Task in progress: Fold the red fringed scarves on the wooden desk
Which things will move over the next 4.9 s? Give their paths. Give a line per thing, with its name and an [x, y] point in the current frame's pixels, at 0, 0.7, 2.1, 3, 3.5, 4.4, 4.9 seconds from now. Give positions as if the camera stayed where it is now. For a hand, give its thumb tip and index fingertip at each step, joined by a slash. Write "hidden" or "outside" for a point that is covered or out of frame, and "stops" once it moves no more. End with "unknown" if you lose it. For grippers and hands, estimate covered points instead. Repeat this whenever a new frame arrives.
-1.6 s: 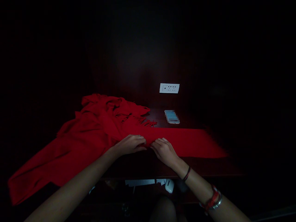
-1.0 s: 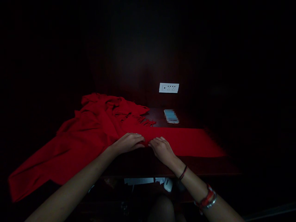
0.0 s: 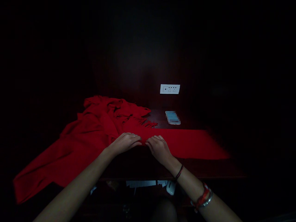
red fringed scarf: [125, 131] [125, 130] [129, 136] [128, 135] [127, 137] [127, 129] [127, 129]
left hand: [141, 144]/[139, 142] [140, 138]/[139, 139] [100, 132]/[108, 126] [96, 121]/[97, 120] [77, 125]/[94, 126] [75, 107]/[78, 104] [66, 102]/[70, 96]
right hand: [147, 143]/[148, 145] [143, 139]/[144, 140] [149, 135]/[150, 136] [148, 136]/[149, 137] [150, 134]/[150, 134] [152, 132]/[151, 133] [153, 131]/[152, 132]

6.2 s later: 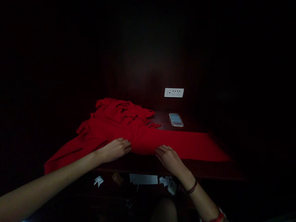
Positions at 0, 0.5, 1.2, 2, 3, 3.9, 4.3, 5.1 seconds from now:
left hand: [126, 151]/[128, 152] [162, 139]/[161, 133] [164, 160]/[169, 151] [163, 152]/[163, 153] [175, 147]/[173, 137] [167, 142]/[163, 133] [164, 140]/[161, 133] unknown
right hand: [157, 154]/[155, 154] [184, 143]/[185, 135] [185, 155]/[180, 150] [182, 154]/[180, 155] [185, 150]/[183, 140] [190, 137]/[191, 131] [188, 137]/[189, 131] [194, 140]/[195, 134]

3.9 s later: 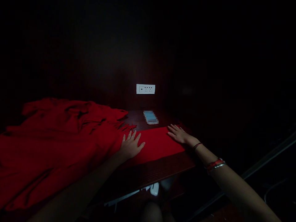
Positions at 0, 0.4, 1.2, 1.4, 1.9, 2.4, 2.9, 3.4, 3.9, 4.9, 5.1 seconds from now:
right hand: [166, 133]/[166, 127] [164, 133]/[164, 127] [170, 135]/[169, 128] [147, 148]/[145, 136] [164, 143]/[162, 132] [180, 141]/[179, 134] [171, 129]/[166, 125] [175, 127]/[174, 127] [178, 128]/[175, 127] [161, 119]/[161, 123] [177, 118]/[175, 120]

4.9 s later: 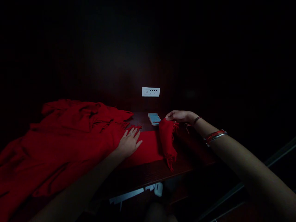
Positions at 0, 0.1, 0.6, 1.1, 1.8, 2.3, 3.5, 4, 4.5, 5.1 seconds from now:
red fringed scarf: [110, 145] [109, 146] [111, 144] [112, 144] [113, 144] [114, 142] [115, 141] [113, 142] stops
left hand: [141, 141]/[139, 133] [143, 147]/[143, 138] [141, 147]/[142, 138] unknown
right hand: [166, 121]/[165, 124] [181, 120]/[180, 122] [178, 123]/[178, 119] unknown

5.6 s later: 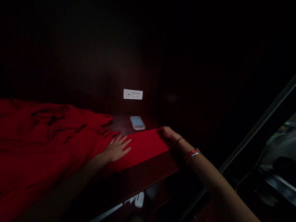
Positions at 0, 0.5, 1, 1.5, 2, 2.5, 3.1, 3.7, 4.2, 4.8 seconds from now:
red fringed scarf: [85, 153] [85, 153] [83, 153] [80, 155] [81, 155] [78, 156] [77, 158] [94, 153] [104, 155] [104, 154]
right hand: [165, 132]/[160, 131] [165, 132]/[160, 130] [167, 142]/[168, 140] [163, 149]/[161, 145] [155, 156]/[152, 156] [147, 155]/[146, 155] [153, 153]/[148, 148] [162, 143]/[154, 141] [174, 144]/[171, 145] [174, 141]/[171, 140]

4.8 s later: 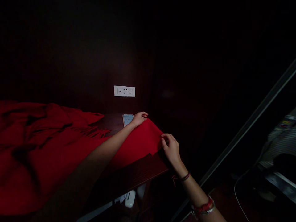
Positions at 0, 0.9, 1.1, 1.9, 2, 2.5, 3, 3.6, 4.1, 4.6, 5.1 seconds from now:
red fringed scarf: [88, 154] [57, 171] [57, 171] [57, 173] [57, 174] [54, 174] [54, 174] [46, 171] [73, 158] [76, 158] [72, 153]
left hand: [146, 119]/[148, 116] [104, 143]/[112, 131] [106, 139]/[112, 128] [103, 139]/[109, 130] [105, 137]/[109, 130] [108, 133]/[110, 129] [107, 133]/[108, 130] [100, 118]/[106, 113] [140, 120]/[140, 118] [134, 134]/[134, 127] [134, 154]/[134, 140]
right hand: [164, 139]/[160, 137] [127, 168]/[125, 151] [128, 167]/[128, 152] [117, 168]/[113, 151] [115, 171]/[116, 148] [112, 173]/[111, 158] [103, 179]/[97, 163] [110, 162]/[106, 150] [157, 140]/[159, 135] [148, 140]/[147, 135] [151, 145]/[150, 138]

